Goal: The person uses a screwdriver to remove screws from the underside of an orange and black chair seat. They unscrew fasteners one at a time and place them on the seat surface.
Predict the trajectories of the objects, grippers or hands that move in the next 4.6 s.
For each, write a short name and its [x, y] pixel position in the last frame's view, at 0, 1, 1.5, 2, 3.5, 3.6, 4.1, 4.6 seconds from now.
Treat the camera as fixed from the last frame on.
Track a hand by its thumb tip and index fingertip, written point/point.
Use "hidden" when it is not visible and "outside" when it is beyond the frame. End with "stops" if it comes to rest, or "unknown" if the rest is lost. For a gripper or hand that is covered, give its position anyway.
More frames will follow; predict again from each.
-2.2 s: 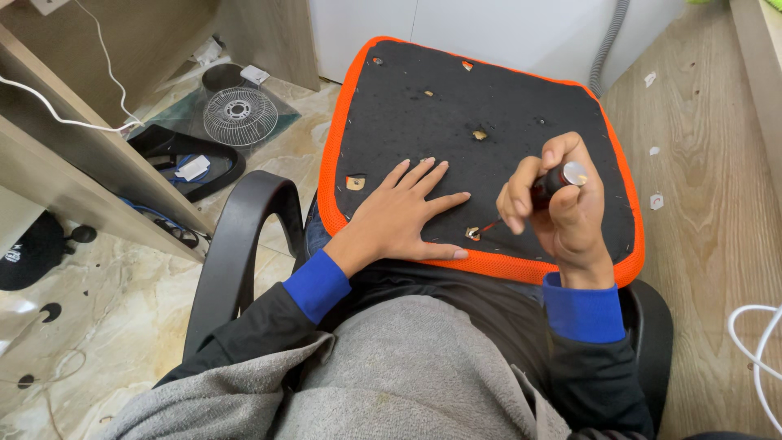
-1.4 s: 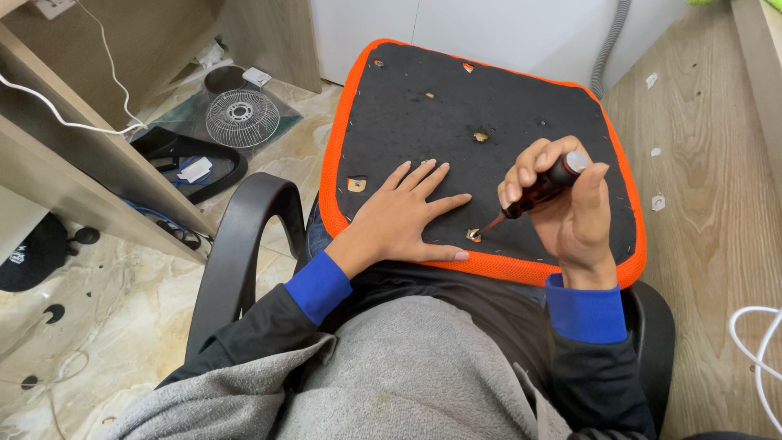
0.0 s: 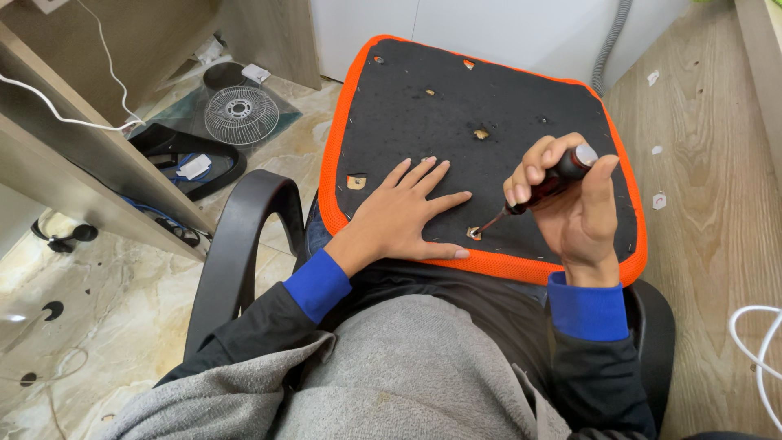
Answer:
right hand: [611, 167]/[552, 169] [613, 163]/[543, 175] [602, 163]/[541, 159] [614, 157]/[544, 155] [615, 169]/[533, 159] [601, 163]/[534, 164] [601, 164]/[539, 164] [591, 162]/[534, 156]

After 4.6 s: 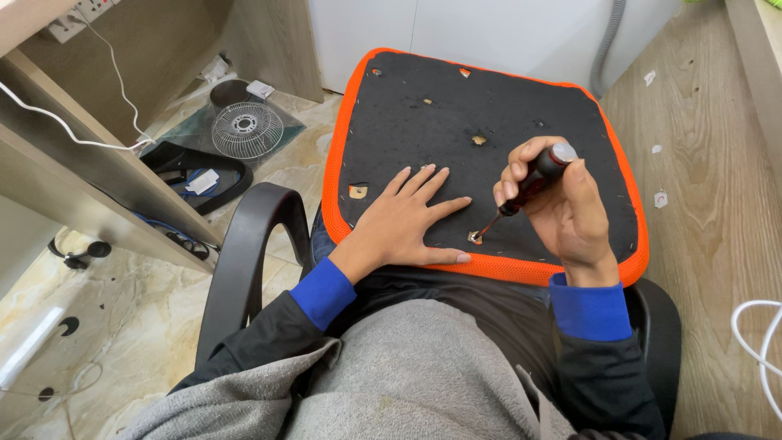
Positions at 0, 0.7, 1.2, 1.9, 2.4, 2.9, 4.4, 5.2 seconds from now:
red and black screwdriver: [530, 185] [529, 193] [523, 188] [527, 178] [538, 180] [548, 187] [546, 191] [543, 184]
right hand: [583, 165]/[529, 160] [561, 187]/[537, 159] [559, 179]/[527, 163] [565, 158]/[521, 144] [588, 157]/[533, 160] [571, 171]/[544, 154] [575, 184]/[545, 168] [615, 163]/[544, 164]

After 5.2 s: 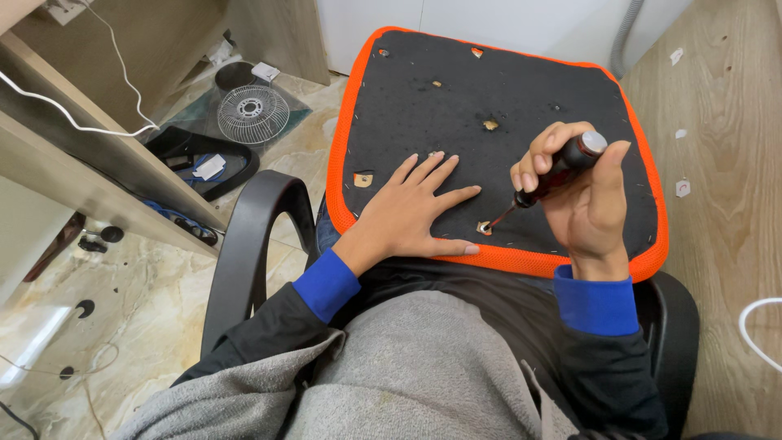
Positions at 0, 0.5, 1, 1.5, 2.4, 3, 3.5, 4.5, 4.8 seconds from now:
right hand: [631, 152]/[554, 152] [625, 151]/[552, 156] [625, 148]/[552, 157] [625, 151]/[546, 148] [628, 143]/[548, 143] [612, 151]/[552, 148] [614, 149]/[556, 143] [625, 144]/[549, 150] [590, 181]/[560, 158]

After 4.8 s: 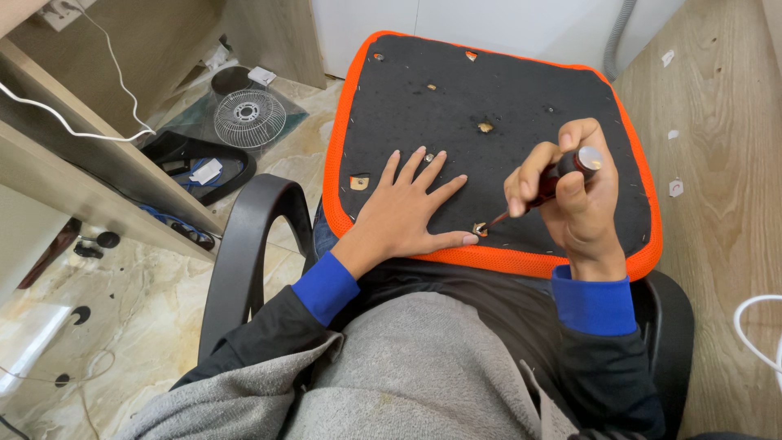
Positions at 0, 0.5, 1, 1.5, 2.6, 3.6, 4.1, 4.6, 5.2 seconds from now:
red and black screwdriver: [547, 185] [547, 186] [537, 176] [535, 171] [544, 172] [544, 171] [541, 173] [543, 184] [524, 180]
right hand: [582, 181]/[554, 160] [582, 183]/[553, 155] [590, 164]/[543, 152] [586, 153]/[551, 130] [601, 157]/[544, 150] [605, 153]/[548, 147] [599, 153]/[549, 144] [613, 153]/[543, 160] [569, 172]/[534, 152]

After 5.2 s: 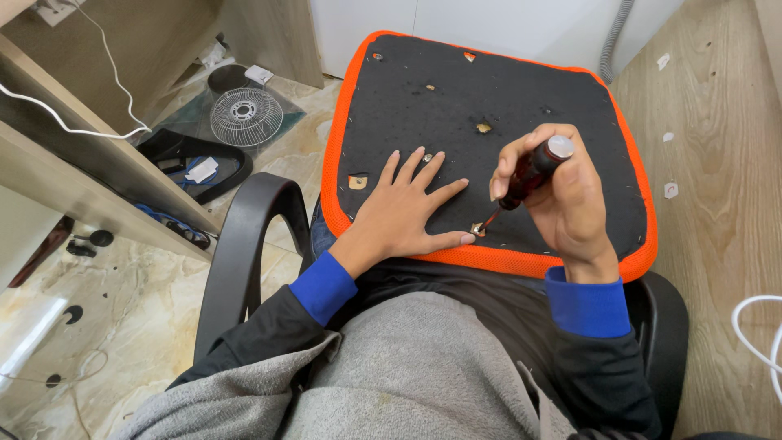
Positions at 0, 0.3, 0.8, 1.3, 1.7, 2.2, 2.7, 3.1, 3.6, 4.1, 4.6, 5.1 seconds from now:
red and black screwdriver: [525, 180] [541, 172] [538, 161] [617, 174] [580, 184] [587, 182] [628, 168] [633, 194] [588, 168] [581, 171] [582, 177] [595, 189]
orange and black chair seat: [484, 147] [484, 147] [484, 147] [484, 147] [484, 147] [484, 147] [478, 148] [470, 156] stops
small metal screw: [479, 229] [479, 228] [481, 229] [461, 235] stops
small metal screw: hidden hidden hidden [558, 154] [558, 154] [558, 154] [558, 154] [558, 154] [558, 154] [558, 167] [558, 180] [558, 193]
left hand: [471, 245]/[463, 181] [469, 248]/[478, 214] [470, 255]/[476, 226] [508, 246]/[501, 200] [551, 232]/[543, 183] [548, 227]/[543, 188] [493, 166]/[471, 130] [484, 171]/[465, 135] [532, 203]/[520, 163] [531, 207]/[524, 171] unknown
right hand: [570, 171]/[535, 152] [579, 163]/[542, 141] [568, 149]/[547, 117] [589, 164]/[612, 154] [560, 179]/[581, 142] [567, 180]/[586, 151] [607, 170]/[647, 166] [608, 195]/[617, 199] [568, 168]/[589, 128] [557, 169]/[572, 160] [566, 176]/[580, 171] [569, 196]/[576, 183]

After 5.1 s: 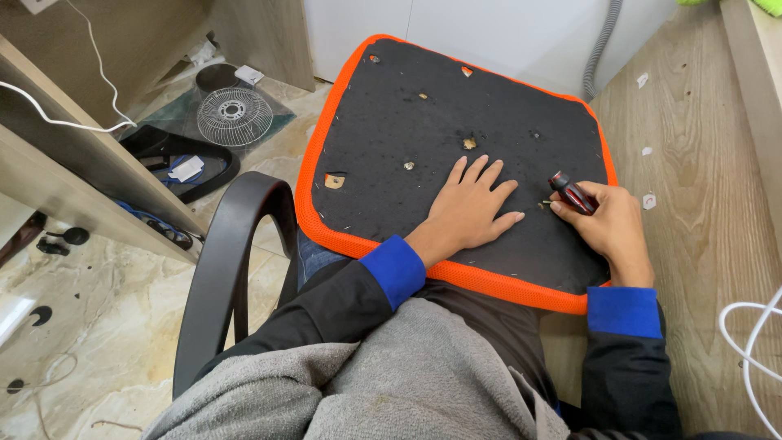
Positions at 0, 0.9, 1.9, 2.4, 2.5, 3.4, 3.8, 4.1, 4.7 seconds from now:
red and black screwdriver: [579, 200] [567, 196] [562, 197] [556, 192] [559, 192] [576, 192] [565, 196] [546, 189] [536, 182]
small metal screw: [546, 203] hidden hidden [530, 195] [530, 195] [550, 191] [531, 191] [523, 180] [512, 164]
right hand: [555, 206]/[562, 195] [544, 203]/[558, 194] [547, 207]/[561, 188] [539, 201]/[556, 184] [540, 200]/[556, 184] [554, 192]/[552, 183] [536, 194]/[538, 186] [519, 184]/[523, 175] [508, 173]/[513, 165]

